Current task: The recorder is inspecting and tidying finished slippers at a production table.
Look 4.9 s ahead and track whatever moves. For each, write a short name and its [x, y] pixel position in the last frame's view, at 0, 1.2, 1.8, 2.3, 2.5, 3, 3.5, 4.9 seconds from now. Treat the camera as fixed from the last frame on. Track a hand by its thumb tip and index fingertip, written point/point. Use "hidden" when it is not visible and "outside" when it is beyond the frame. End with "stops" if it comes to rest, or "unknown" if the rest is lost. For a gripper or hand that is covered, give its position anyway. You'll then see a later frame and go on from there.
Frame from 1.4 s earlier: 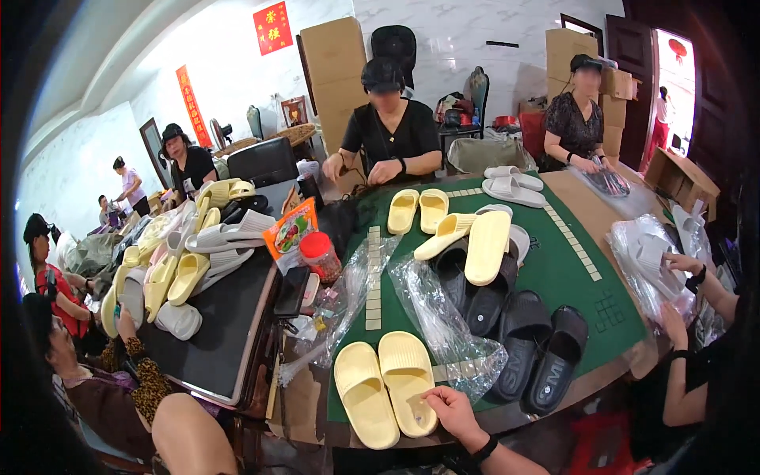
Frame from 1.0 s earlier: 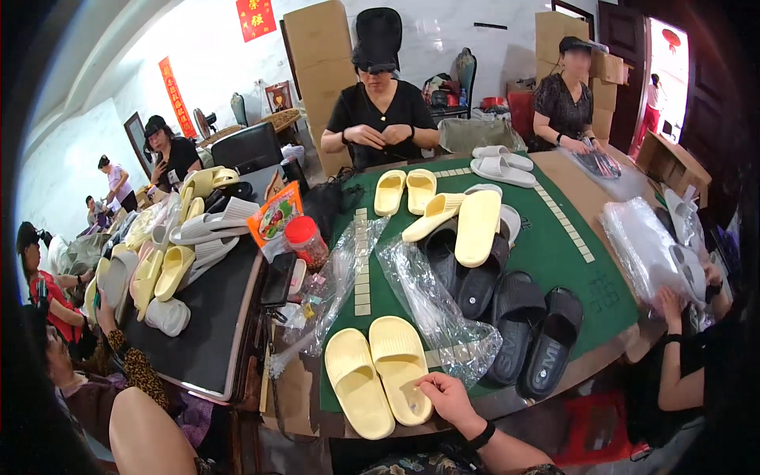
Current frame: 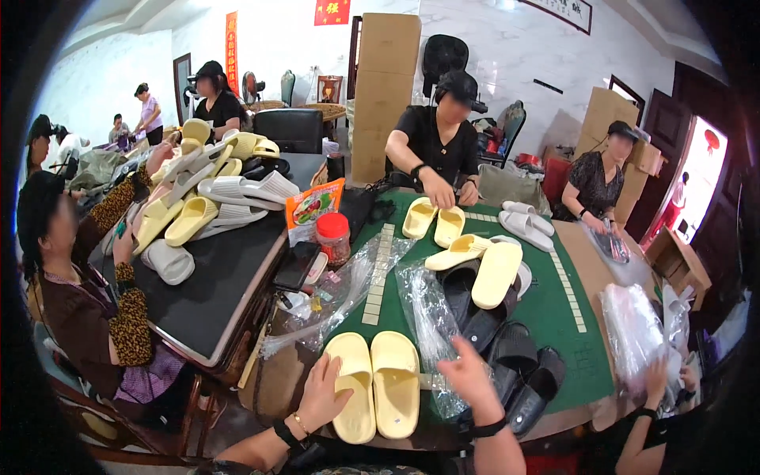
yellow slipper (right foot): [395, 384] [395, 384] [395, 384] [395, 384] [395, 384] [395, 384] [395, 384] [398, 400]
thin clear plastic tie: hidden hidden [407, 411] [343, 399] [355, 410] [362, 448] [355, 463] [415, 361]
left hand: [348, 392]/[335, 361] [343, 410]/[330, 378] [389, 435]/[392, 416] [364, 415]/[374, 418] [343, 398]/[356, 404] [353, 423]/[354, 432] [353, 439]/[341, 446] [413, 351]/[411, 349]
right hand: [441, 365]/[457, 341] [609, 299]/[589, 277] [439, 395]/[434, 351] [385, 411]/[391, 384] [383, 430]/[382, 424] [374, 457]/[381, 457] [369, 474]/[373, 474] [386, 398]/[386, 395]

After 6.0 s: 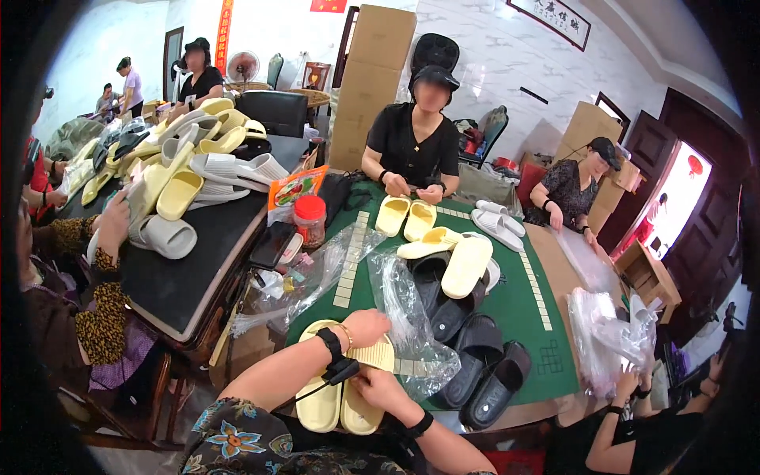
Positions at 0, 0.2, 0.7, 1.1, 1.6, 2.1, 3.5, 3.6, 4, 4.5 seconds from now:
left hand: [379, 333]/[379, 330] [378, 331]/[379, 328] [370, 331]/[374, 326] [366, 330]/[365, 329] [363, 319]/[362, 321] stops
right hand: [354, 379]/[355, 376] [355, 381]/[357, 378] [360, 379]/[357, 374] [361, 382]/[359, 377] [381, 354]/[382, 341] [375, 325]/[374, 324] [374, 325]/[371, 333] stops

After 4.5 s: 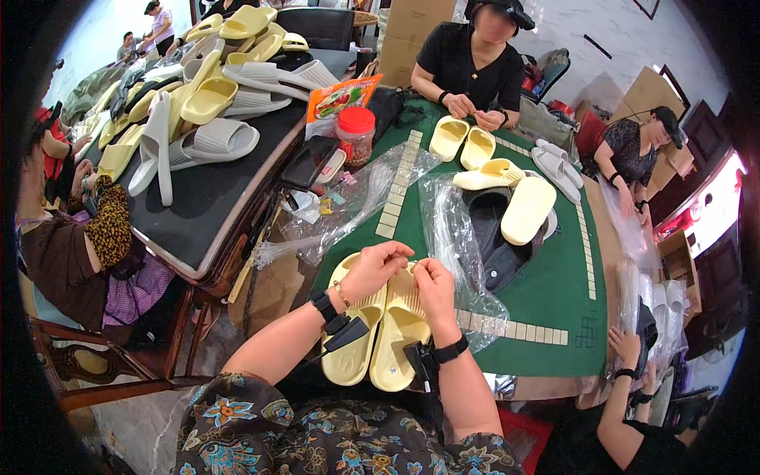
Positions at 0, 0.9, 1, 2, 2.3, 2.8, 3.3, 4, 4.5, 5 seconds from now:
yellow slipper (left foot): [351, 323] [351, 323] [351, 323] [351, 323] [351, 323] [351, 323] [351, 323] [351, 323] [345, 306] [535, 268]
yellow slipper (right foot): [399, 329] [399, 329] [399, 329] [399, 329] [399, 329] [399, 329] [399, 329] [404, 320] [393, 316] [573, 283]
gray slipper with size sticker: [159, 146] [159, 146] [159, 146] [159, 146] [159, 146] [159, 146] [159, 146] [154, 144] [149, 119] [230, 84]
gray slipper (left foot): [142, 173] [142, 173] [142, 173] [142, 173] [142, 173] [142, 173] [142, 173] [142, 173] [129, 194] [375, 168]
left hand: [403, 261]/[409, 255] [403, 269]/[410, 258] [402, 269]/[410, 255] [408, 270]/[408, 265] [403, 269]/[405, 264] [412, 270]/[412, 265] [409, 270]/[409, 266] [182, 168]/[152, 153] [156, 173]/[140, 162] [192, 254]/[171, 189]
right hand: [417, 266]/[412, 273] [413, 269]/[411, 270] [412, 270]/[411, 271] [416, 272]/[415, 272] [410, 272]/[410, 274] [422, 265]/[420, 269] [417, 262]/[417, 268] [380, 344]/[401, 342] [360, 313]/[379, 322] [569, 293]/[568, 304]

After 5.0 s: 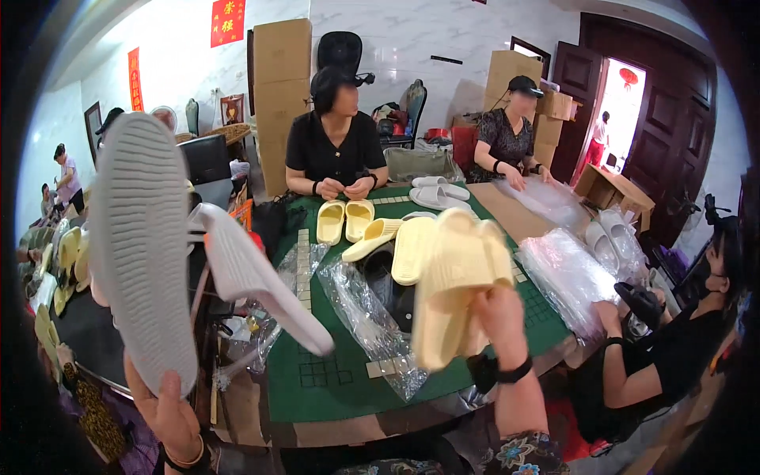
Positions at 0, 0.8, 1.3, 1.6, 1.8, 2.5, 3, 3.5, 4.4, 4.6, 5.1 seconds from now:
yellow slipper (left foot): [442, 291] [485, 282] stops
yellow slipper (right foot): [484, 283] [513, 305] stops
gray slipper with size sticker: [145, 255] [397, 368] [377, 364] [350, 385] [358, 387] [355, 385] [355, 388] [354, 389] [348, 384] stops
gray slipper (left foot): [259, 279] [331, 364] [348, 389] [296, 373] [296, 373] [289, 390] [301, 396] stops
thin clear plastic tie: hidden hidden hidden hidden hidden hidden hidden hidden [227, 360] [226, 366] [213, 364]
left hand: [162, 373]/[135, 334] [368, 408]/[362, 385] [336, 381]/[330, 370] [289, 381]/[267, 364] [308, 398]/[275, 366] [301, 404]/[277, 377] [271, 385]/[264, 374] [245, 361]/[243, 363] [218, 368]/[217, 367] [214, 372]/[215, 372] [203, 360]/[202, 359]
right hand: [474, 295]/[483, 303] [404, 387]/[403, 361] [395, 379]/[397, 348] [373, 389]/[379, 369] [379, 396]/[394, 379] [380, 385]/[390, 370] [383, 386]/[391, 371] [376, 390]/[384, 374] [373, 380]/[377, 367] stops

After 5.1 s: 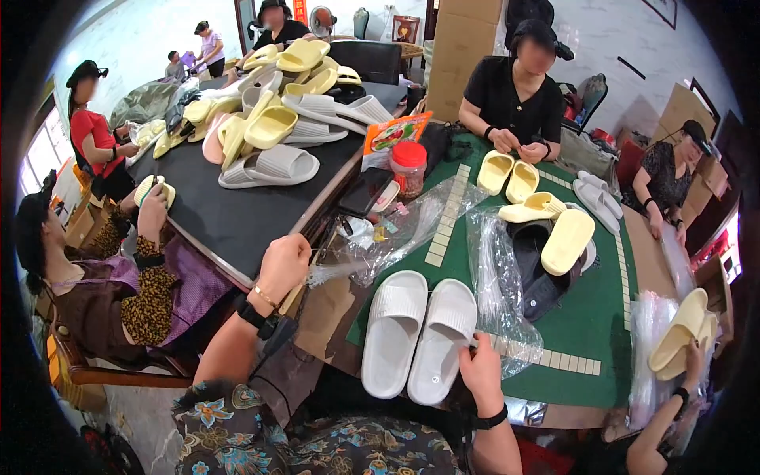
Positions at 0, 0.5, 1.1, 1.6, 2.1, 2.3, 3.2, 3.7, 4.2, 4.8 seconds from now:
thin clear plastic tie: [315, 259] [254, 228] [418, 352] [404, 342] [415, 378] [408, 385] [396, 407] [420, 331] [433, 299] [437, 290]
left hand: [306, 250]/[305, 250] [233, 205]/[238, 206] [381, 367]/[386, 364] [388, 368]/[394, 351] [399, 383]/[402, 373] [384, 381]/[384, 375] [374, 409]/[382, 402] [388, 340]/[398, 331] [387, 282]/[378, 285] [403, 290]/[405, 290]
right hand: [465, 348]/[475, 336] [460, 348]/[472, 336] [438, 368]/[442, 346] [621, 317]/[628, 307] [430, 386]/[432, 383] [426, 399]/[429, 397] [409, 419]/[412, 417] [434, 353]/[437, 347] [480, 312]/[482, 314] [462, 301]/[465, 305]

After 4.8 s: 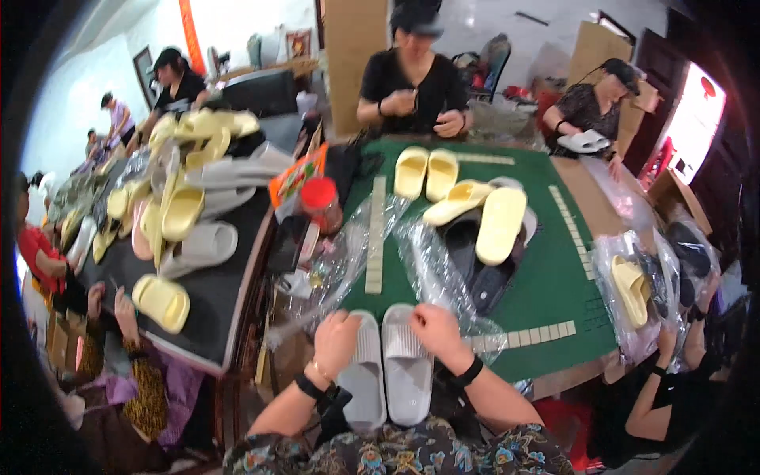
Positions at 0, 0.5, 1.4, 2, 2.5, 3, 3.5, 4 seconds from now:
thin clear plastic tie: [386, 315] [390, 323] [389, 328] [389, 330] [385, 328] [382, 331] hidden hidden
left hand: [355, 326]/[357, 325] [383, 326]/[382, 324] [385, 331]/[383, 330] [385, 333]/[382, 330] [383, 336]/[380, 331] [383, 337]/[379, 337] [268, 299]/[254, 288] [168, 318]/[158, 313]
right hand: [413, 318]/[418, 319] [398, 327]/[399, 323] [395, 331]/[395, 326] [395, 333]/[394, 330] [390, 333]/[389, 329] [386, 337]/[386, 331] [421, 336]/[425, 330] [373, 366]/[394, 363]

